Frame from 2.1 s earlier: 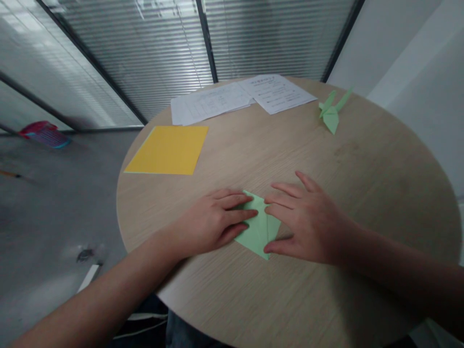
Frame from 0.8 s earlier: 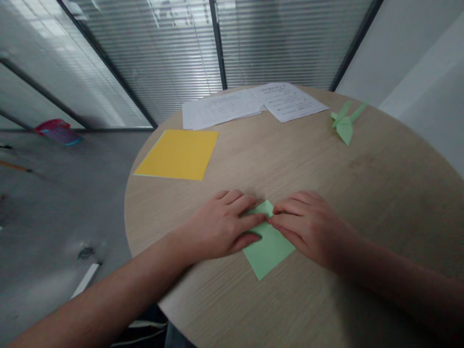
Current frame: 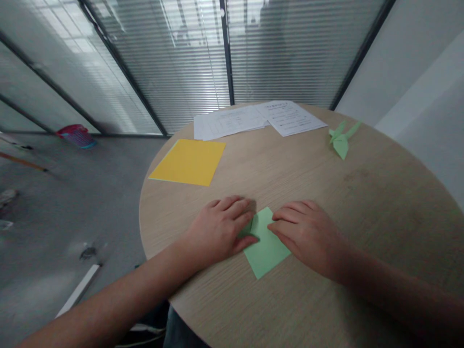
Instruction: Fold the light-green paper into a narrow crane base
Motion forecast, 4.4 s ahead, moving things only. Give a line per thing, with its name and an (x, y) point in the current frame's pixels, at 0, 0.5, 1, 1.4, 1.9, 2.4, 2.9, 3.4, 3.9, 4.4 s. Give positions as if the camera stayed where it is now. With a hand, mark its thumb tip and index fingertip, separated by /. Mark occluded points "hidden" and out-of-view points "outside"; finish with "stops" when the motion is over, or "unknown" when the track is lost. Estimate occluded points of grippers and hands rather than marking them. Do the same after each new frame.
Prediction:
light-green folded paper square: (263, 242) (265, 231) (266, 223) (269, 227) (274, 236) stops
left hand: (255, 239)/(254, 215) (255, 227)/(260, 207) (260, 218)/(268, 220) (258, 255)/(265, 251) (273, 284)/(280, 274) (269, 285)/(282, 271) (269, 286)/(282, 274) (276, 286)/(285, 267) (289, 289)/(286, 257) (278, 297)/(281, 280)
right hand: (276, 231)/(270, 232) (285, 218)/(278, 209) (284, 233)/(274, 235) (281, 227)/(279, 217) (281, 224)/(285, 227) (279, 223)/(284, 226) stops

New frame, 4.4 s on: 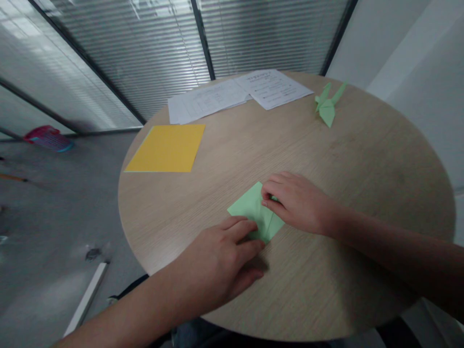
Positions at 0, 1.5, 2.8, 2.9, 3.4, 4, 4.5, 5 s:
light-green folded paper square: (259, 212) (263, 212) (257, 210) (256, 209) (258, 209) (259, 211) (258, 212) (266, 193)
left hand: (263, 269)/(267, 253) (262, 244)/(270, 226) (245, 198)/(247, 196) (244, 197)/(246, 195) (243, 197)/(246, 194) (248, 200)/(247, 200) (232, 200)/(243, 196) (246, 215)/(248, 206)
right hand: (265, 198)/(269, 203) (274, 192)/(265, 160) (259, 196)/(259, 199) (263, 195)/(264, 200) (281, 199)/(282, 208) (277, 198)/(271, 200) (274, 202)/(267, 204) (273, 204)/(281, 202)

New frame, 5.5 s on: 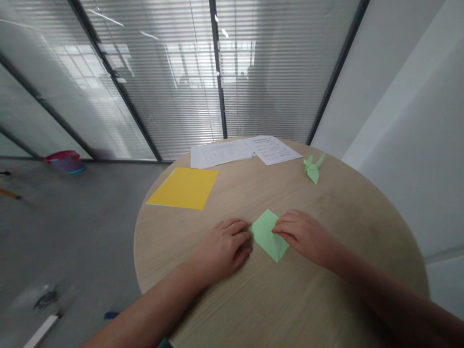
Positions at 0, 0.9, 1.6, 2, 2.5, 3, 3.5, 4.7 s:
light-green folded paper square: (272, 234) (272, 245) (272, 245) (271, 244) (268, 241) (267, 239) stops
left hand: (249, 249)/(253, 242) (268, 264)/(263, 262) (263, 257)/(261, 257) (261, 257)/(263, 258) (262, 257)/(257, 260) (264, 256)/(259, 258) (265, 260)/(263, 258) (261, 255)/(264, 257)
right hand: (279, 232)/(272, 235) (275, 272)/(273, 258) (274, 271)/(272, 257) (276, 264)/(275, 259) (277, 268)/(271, 259) (274, 265)/(270, 261) (274, 263)/(271, 262) (273, 254)/(270, 257)

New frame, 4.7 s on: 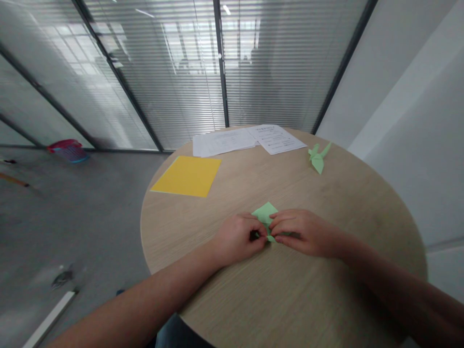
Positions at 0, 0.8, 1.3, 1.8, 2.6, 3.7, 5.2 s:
light-green folded paper square: (268, 223) (268, 224) (272, 230) (278, 240) stops
left hand: (263, 240)/(266, 243) (261, 240)/(264, 239) (262, 237)/(263, 242) (262, 256)/(264, 257) (259, 253)/(267, 258) (260, 255)/(274, 252) (259, 254)/(274, 250)
right hand: (275, 239)/(271, 242) (276, 236)/(276, 239) (276, 231)/(276, 238) (275, 235)/(277, 241) (272, 240)/(278, 241) (284, 235)/(283, 234) (289, 235)/(299, 241)

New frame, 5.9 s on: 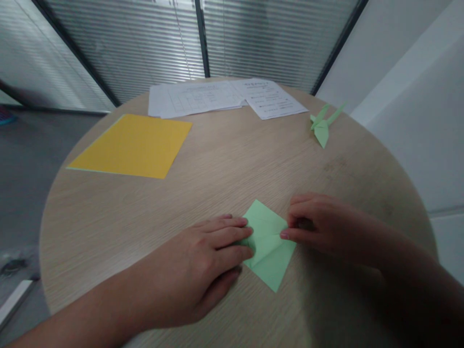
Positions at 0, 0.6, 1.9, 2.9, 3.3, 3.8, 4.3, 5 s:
left hand: (239, 270)/(261, 262) (245, 276)/(258, 264) (239, 276)/(260, 264) (238, 278)/(260, 259) (240, 278)/(261, 259) stops
right hand: (282, 232)/(298, 236) (280, 232)/(296, 233) (270, 249)/(261, 248) (269, 249)/(262, 250) (272, 249)/(264, 251) stops

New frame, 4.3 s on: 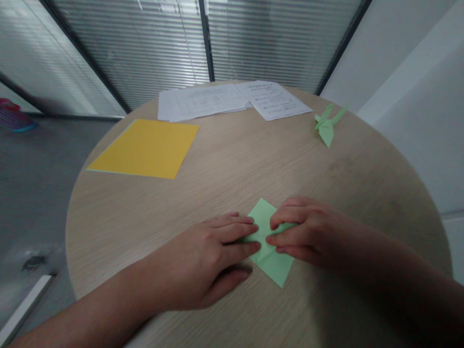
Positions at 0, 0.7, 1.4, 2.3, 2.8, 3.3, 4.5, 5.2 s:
left hand: (250, 273)/(267, 254) (250, 273)/(266, 254) (250, 272)/(268, 253) (263, 258)/(265, 255) (264, 254)/(259, 254) (264, 255)/(258, 254) (247, 233)/(251, 227) (255, 263)/(263, 244)
right hand: (278, 247)/(271, 252) (275, 247)/(271, 250) (272, 245)/(270, 248) (270, 244)/(269, 247) (269, 248)/(267, 246) (285, 233)/(264, 214) (282, 252)/(270, 260) (272, 238)/(269, 241)

